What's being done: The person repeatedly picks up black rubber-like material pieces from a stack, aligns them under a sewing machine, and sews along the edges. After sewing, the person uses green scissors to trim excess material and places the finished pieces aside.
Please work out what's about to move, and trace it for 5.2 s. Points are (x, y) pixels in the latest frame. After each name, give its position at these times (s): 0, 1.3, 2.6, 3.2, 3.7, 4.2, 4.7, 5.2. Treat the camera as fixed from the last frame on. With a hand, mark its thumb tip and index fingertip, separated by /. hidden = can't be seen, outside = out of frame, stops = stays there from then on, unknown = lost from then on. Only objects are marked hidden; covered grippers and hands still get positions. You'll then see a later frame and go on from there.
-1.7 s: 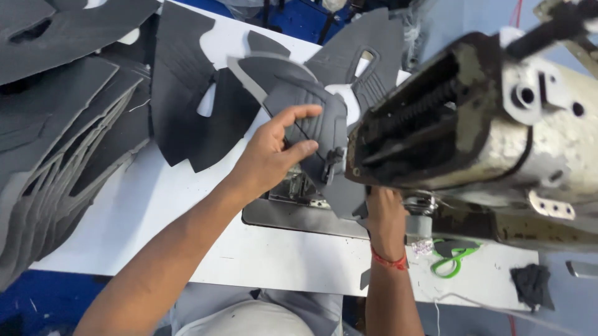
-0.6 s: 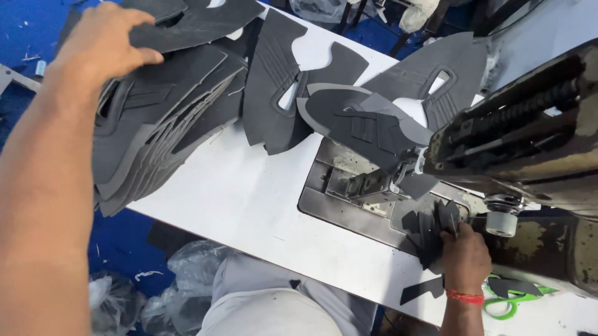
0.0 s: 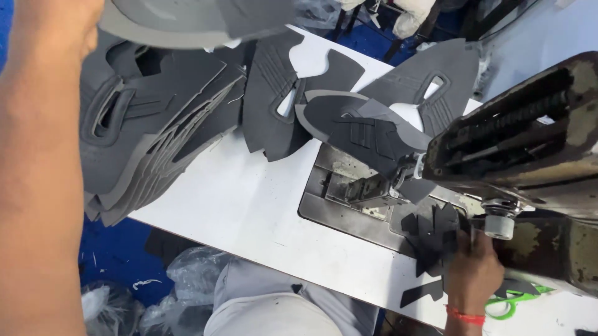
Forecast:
black shoe upper with grey edge: (192, 19) (195, 75) (364, 260) (358, 255) (373, 277) (370, 273) (373, 274) (361, 269)
small green thread snips: (471, 233) (428, 270) (431, 300) (401, 287) (425, 274) (425, 269) (429, 274) (423, 276)
small black material strip: hidden hidden (402, 258) (378, 245) (377, 247) (372, 240) (372, 242) (366, 244)
left hand: outside/(109, 0) (250, 87)/(253, 73) (358, 262)/(342, 268) (366, 266)/(342, 266) (362, 269)/(358, 258) (363, 265)/(360, 246) (361, 267)/(354, 246) (351, 276)/(340, 265)
right hand: (461, 233)/(468, 240) (408, 262)/(414, 255) (401, 282)/(412, 279) (374, 272)/(380, 271) (398, 260)/(410, 245) (398, 258)/(412, 245) (400, 261)/(415, 247) (393, 265)/(406, 249)

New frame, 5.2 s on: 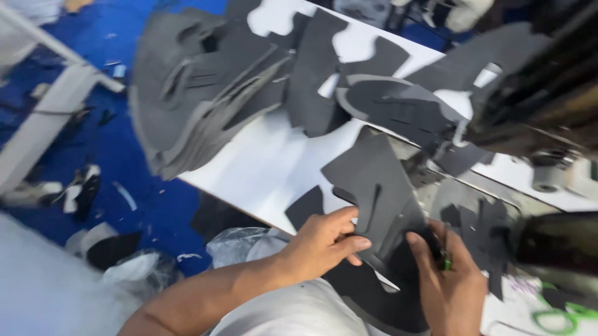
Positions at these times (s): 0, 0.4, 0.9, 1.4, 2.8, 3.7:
black shoe upper with grey edge: (378, 238) (373, 234) (390, 230) (399, 232) (413, 234) (390, 239)
small green thread snips: (444, 252) (448, 244) (470, 243) (482, 240) (496, 250) hidden
small black material strip: (385, 215) (385, 206) (402, 206) (411, 206) (424, 219) (395, 217)
left hand: (368, 241)/(357, 231) (361, 241)/(338, 237) (370, 247)/(357, 234) (374, 246)/(351, 237) (383, 259)/(375, 242) (374, 243)/(373, 219)
right hand: (413, 238)/(428, 226) (409, 231)/(428, 217) (430, 230)/(449, 224) (442, 229)/(459, 222) (455, 243)/(472, 238) unknown

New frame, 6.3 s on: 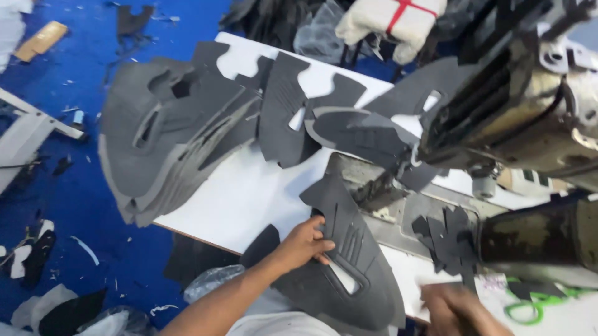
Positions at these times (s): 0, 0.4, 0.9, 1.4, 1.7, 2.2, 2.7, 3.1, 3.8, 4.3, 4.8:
black shoe upper with grey edge: (344, 257) (354, 262) (361, 258) (361, 258) (363, 258) (363, 255) (367, 238) (370, 224) (377, 199) stops
small green thread snips: hidden (404, 248) (417, 250) (417, 249) (418, 249) (419, 248) (410, 227) (414, 212) (420, 189) (431, 193) (429, 191)
small black material strip: hidden (355, 229) (362, 224) (362, 224) (363, 224) (364, 222) (367, 217) (372, 205) (376, 182) (381, 179) (381, 179)
left hand: (330, 243)/(328, 223) (342, 252)/(341, 236) (350, 250)/(344, 234) (351, 249)/(346, 231) (351, 249)/(345, 229) (352, 250)/(346, 229) (359, 246)/(356, 223) (366, 230)/(365, 215) (371, 203)/(369, 196) (377, 198)/(367, 178) (377, 199)/(368, 175)
right hand: (426, 287)/(424, 280) (385, 240)/(397, 228) (391, 238)/(403, 227) (393, 237)/(403, 227) (393, 237)/(405, 227) (394, 237)/(406, 228) (375, 220)/(412, 219) (378, 209)/(417, 208) (381, 181)/(421, 179) (401, 191)/(422, 187) (389, 182)/(420, 194)

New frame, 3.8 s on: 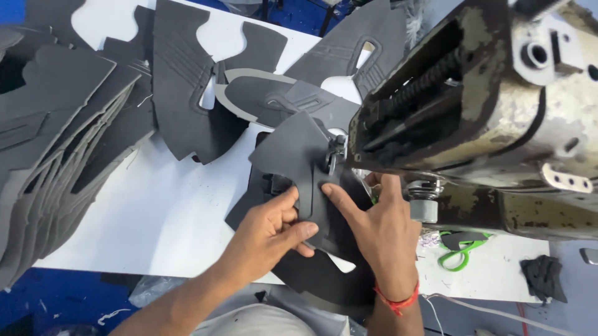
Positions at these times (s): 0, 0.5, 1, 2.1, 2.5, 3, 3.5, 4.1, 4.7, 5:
black shoe upper with grey edge: (322, 213) (327, 206) (324, 208) (329, 204) (333, 193) (332, 182) (330, 183) (327, 184) (298, 155) (308, 151)
small green thread snips: (371, 194) (383, 194) (381, 196) (393, 198) hidden hidden hidden hidden hidden (369, 202)
small black material strip: (320, 191) (326, 184) (326, 184) (328, 171) (329, 151) (341, 121) (347, 112) hidden hidden hidden
left hand: (315, 223)/(313, 209) (322, 215)/(310, 182) (321, 216)/(311, 177) (319, 204)/(317, 171) (321, 183)/(320, 155) (328, 160)/(326, 146) (331, 152)/(332, 126) (325, 145)/(342, 106) (287, 152)/(268, 121) (279, 164)/(269, 140)
right hand: (326, 190)/(372, 178) (350, 196)/(373, 186) (335, 191)/(372, 195) (352, 191)/(390, 201) (366, 177)/(378, 163) (379, 155)/(383, 145) (383, 150)/(392, 142) (386, 160)/(384, 152) (391, 191)/(390, 179) (334, 190)/(343, 177)

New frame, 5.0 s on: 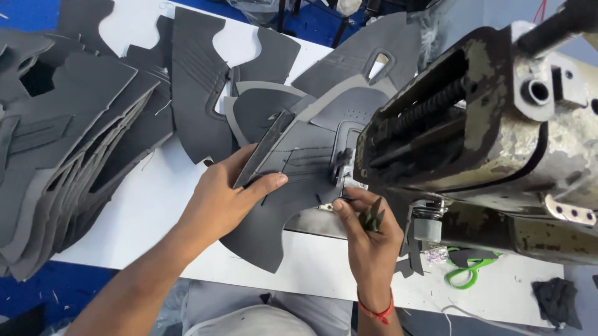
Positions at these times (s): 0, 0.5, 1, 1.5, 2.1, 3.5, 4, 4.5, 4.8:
black shoe upper with grey edge: (313, 163) (302, 171) (299, 169) (295, 191) (285, 175) (286, 202) (297, 208) (307, 208) (308, 190)
small green thread snips: (373, 217) (428, 260) (418, 281) hidden hidden (368, 208) (385, 200) (380, 208) (377, 213)
left hand: (283, 179)/(275, 153) (295, 226)/(294, 228) (302, 265)/(298, 233) (272, 253)/(259, 230) (244, 249)/(204, 261) (320, 195)/(320, 172) (323, 196)/(326, 190) (323, 190)/(327, 170) (329, 172)/(339, 140)
right hand: (337, 204)/(347, 191) (394, 228)/(405, 230) (397, 263)/(394, 255) (348, 255)/(360, 240) (259, 234)/(289, 231) (342, 212)/(373, 191) (347, 206)/(360, 178) (358, 202)/(360, 183) (345, 208)/(365, 186)

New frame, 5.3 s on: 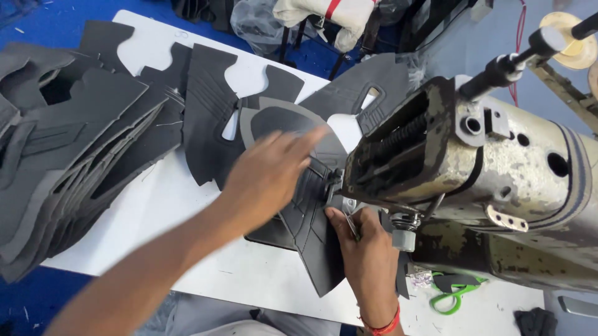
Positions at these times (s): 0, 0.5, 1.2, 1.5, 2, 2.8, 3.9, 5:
black shoe upper with grey edge: (306, 187) (309, 179) (317, 164) (317, 143) (304, 151) stops
small green thread snips: (353, 227) (367, 248) hidden hidden hidden (344, 293) (350, 289) (350, 298)
left hand: (310, 171)/(319, 129) (312, 216)/(318, 183) (321, 184)/(323, 150) (323, 170)/(326, 136) (279, 205)/(272, 171) (265, 273)/(250, 277) (271, 267)/(252, 280) (279, 270)/(259, 279)
right hand: (330, 212)/(354, 232) (340, 239)/(355, 243) (367, 202)/(372, 201) (374, 199)/(372, 184) (342, 269)/(340, 260) (340, 286)/(337, 281) (345, 281)/(340, 277) (344, 285)/(342, 279)

